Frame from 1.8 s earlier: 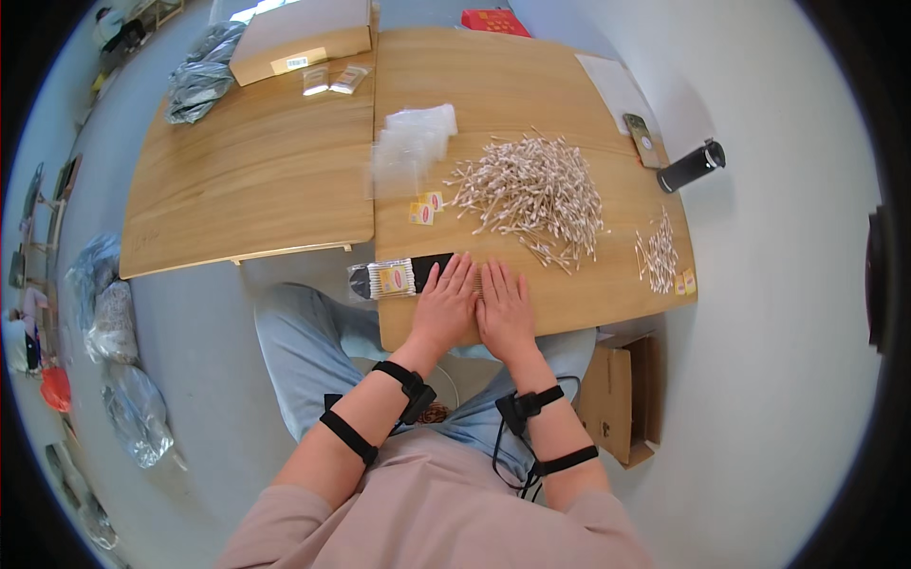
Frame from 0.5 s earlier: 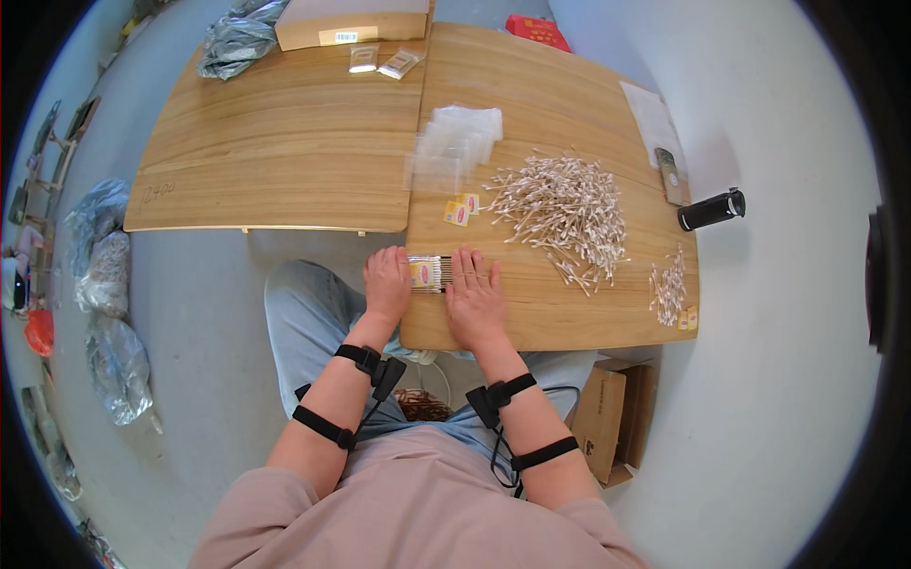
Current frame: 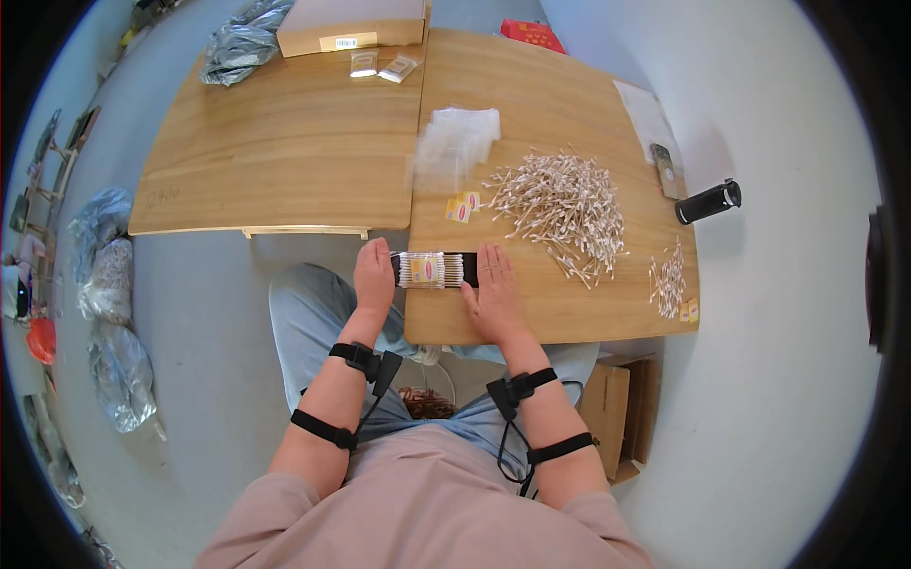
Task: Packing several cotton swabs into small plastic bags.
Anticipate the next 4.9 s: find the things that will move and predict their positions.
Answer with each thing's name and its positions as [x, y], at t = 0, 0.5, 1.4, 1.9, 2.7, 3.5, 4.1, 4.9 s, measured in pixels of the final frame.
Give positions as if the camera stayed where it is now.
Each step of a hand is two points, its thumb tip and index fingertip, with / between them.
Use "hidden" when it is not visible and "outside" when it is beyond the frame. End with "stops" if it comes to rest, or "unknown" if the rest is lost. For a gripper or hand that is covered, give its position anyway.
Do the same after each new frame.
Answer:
left hand: [384, 242]/[386, 246] [396, 242]/[397, 266] [373, 250]/[369, 250] [489, 286]/[494, 259] [493, 293]/[494, 263] [499, 296]/[503, 264] [496, 300]/[500, 276] [494, 293]/[499, 267]
right hand: [464, 283]/[483, 246] [435, 298]/[457, 254] [515, 280]/[543, 250] [515, 294]/[535, 265] [546, 292]/[550, 290] [522, 281]/[518, 275] [536, 271]/[546, 272] [518, 276]/[527, 275]

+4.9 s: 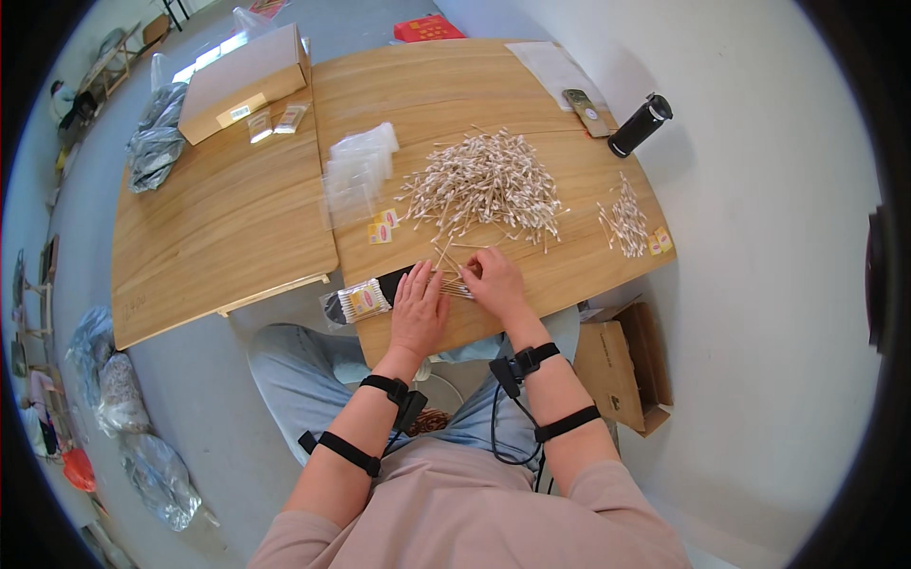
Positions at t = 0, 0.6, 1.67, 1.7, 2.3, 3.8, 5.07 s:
left hand: [444, 296]/[440, 270] [448, 295]/[441, 265] [452, 295]/[441, 263] [453, 295]/[441, 263] [449, 296]/[438, 268] [423, 263]/[428, 245] [444, 296]/[435, 265]
right hand: [464, 271]/[472, 267] [471, 261]/[477, 260] [456, 257]/[453, 249] [455, 256]/[452, 249] [466, 266]/[472, 264] [481, 271]/[475, 256] [482, 288]/[474, 297]

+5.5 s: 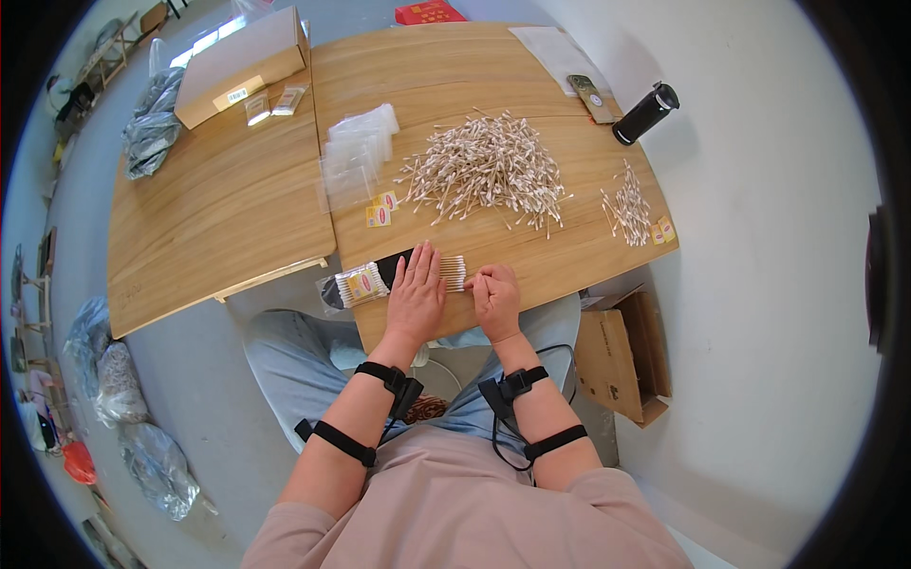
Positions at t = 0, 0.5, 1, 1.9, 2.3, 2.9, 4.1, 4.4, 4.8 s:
small bunch of cotton swabs: [448, 273] [449, 274] [449, 274] [450, 275] [450, 275] [448, 269] [407, 271] [401, 273] [392, 275]
right hand: [476, 277]/[471, 287] [479, 274]/[469, 282] [478, 271]/[470, 277] [476, 266]/[470, 269] [474, 264]/[468, 266] [453, 290]/[456, 254] [423, 283]/[420, 247] unknown

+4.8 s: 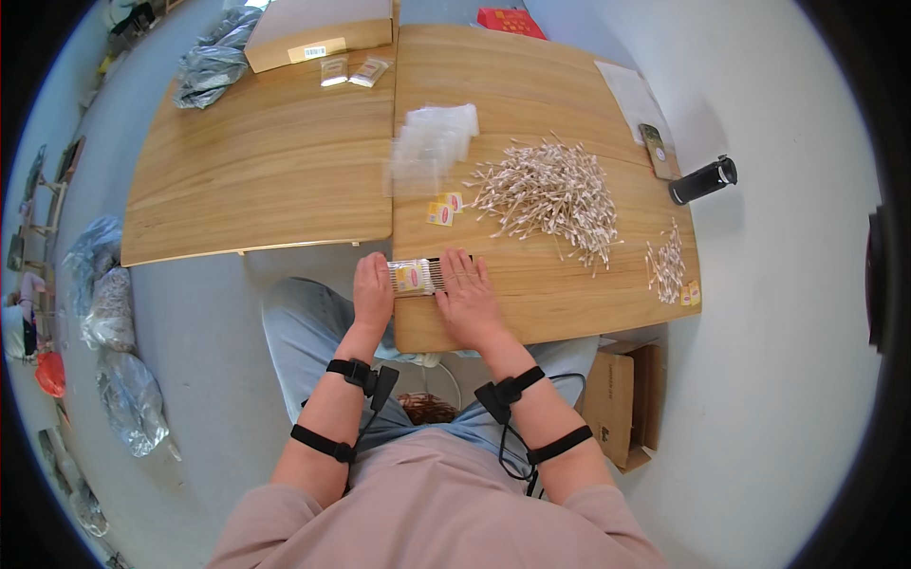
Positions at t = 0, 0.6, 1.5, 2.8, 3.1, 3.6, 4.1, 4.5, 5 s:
small clear plastic bag of swabs with yellow label: [408, 277] [406, 279] [401, 272] [402, 277] [401, 277] [345, 283] [456, 323] [475, 354] [465, 328]
left hand: [380, 259]/[383, 257] [378, 255]/[388, 274] [355, 254]/[358, 267] [385, 279]/[393, 242] [389, 281]/[398, 242] [336, 288]/[334, 248] [444, 336]/[451, 279] [467, 381]/[501, 350] [463, 308]/[470, 306]

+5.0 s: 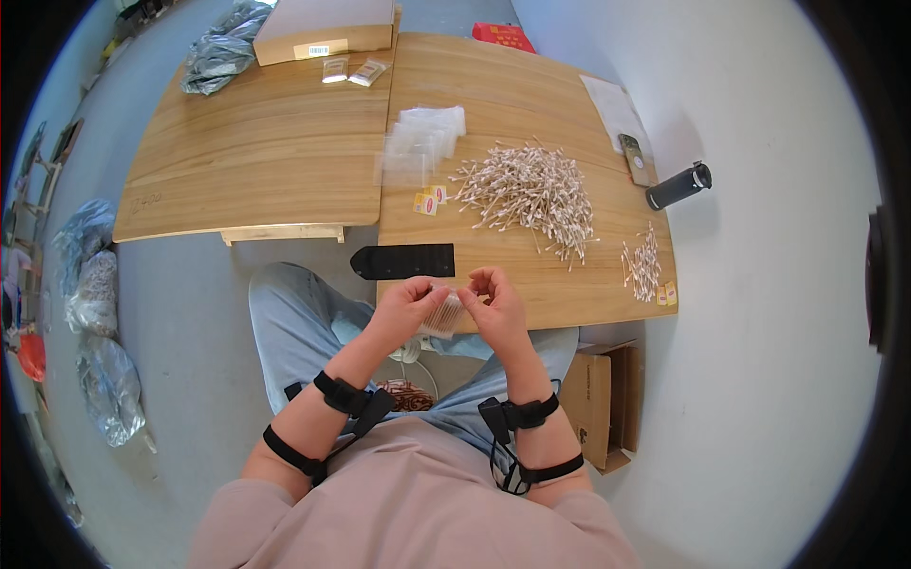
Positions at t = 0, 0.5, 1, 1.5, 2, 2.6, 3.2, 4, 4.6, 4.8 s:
small clear plastic bag of swabs with yellow label: [444, 312] [445, 287] [444, 291] [443, 293] [442, 298] [431, 319] [439, 331] [448, 302] [437, 305] [436, 302]
left hand: [443, 292]/[449, 291] [437, 277]/[447, 274] [435, 282]/[441, 275] [431, 282]/[440, 283] [431, 289]/[436, 290] [427, 294]/[427, 299] [441, 309]/[438, 314] [434, 299]/[428, 298] [431, 296]/[438, 292] [426, 294]/[434, 291]
right hand: [459, 290]/[465, 289] [454, 279]/[456, 281] [452, 284]/[458, 287] [455, 283]/[457, 287] [448, 293]/[452, 292] [455, 308]/[458, 308] [447, 317]/[454, 315] [459, 303]/[465, 300] [440, 299]/[445, 300] [447, 295]/[454, 296]

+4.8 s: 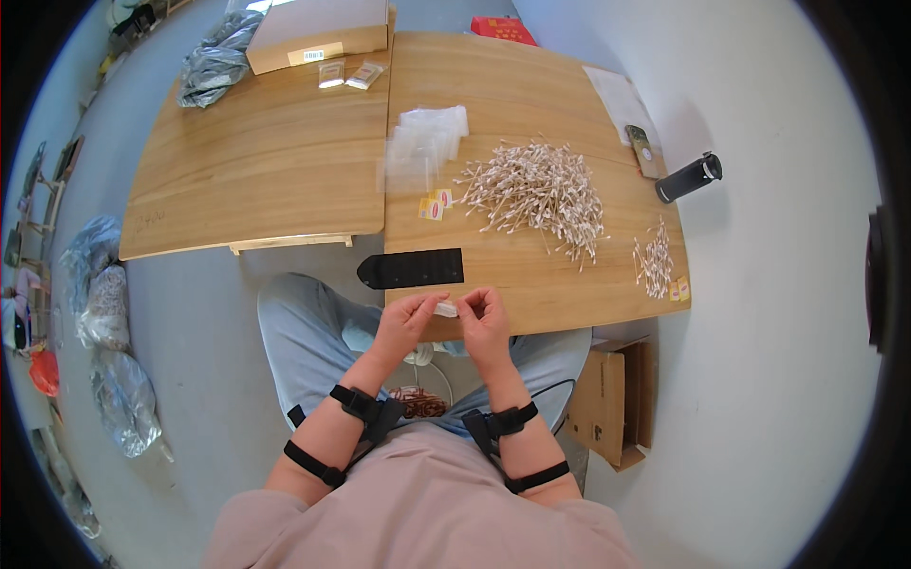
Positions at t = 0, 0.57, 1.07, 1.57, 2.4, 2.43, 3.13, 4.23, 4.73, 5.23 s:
small clear plastic bag of swabs with yellow label: [446, 309] [421, 308] [432, 325] [434, 329] [450, 337] [453, 337] [448, 331] hidden hidden hidden
left hand: [435, 301]/[443, 297] [422, 305]/[429, 300] [424, 313]/[422, 313] [423, 318]/[416, 321] [437, 328]/[434, 330] [438, 328]/[436, 330] [459, 350]/[461, 315] [426, 317]/[424, 306] [432, 314]/[432, 307] [436, 308]/[434, 296]
right hand: [456, 301]/[464, 302] [435, 306]/[439, 305] [442, 319]/[450, 320] [444, 329]/[455, 328] [458, 337]/[467, 332] [457, 337]/[466, 331] [463, 333]/[470, 331] [478, 286]/[488, 288] [474, 282]/[487, 286] [480, 278]/[488, 283]

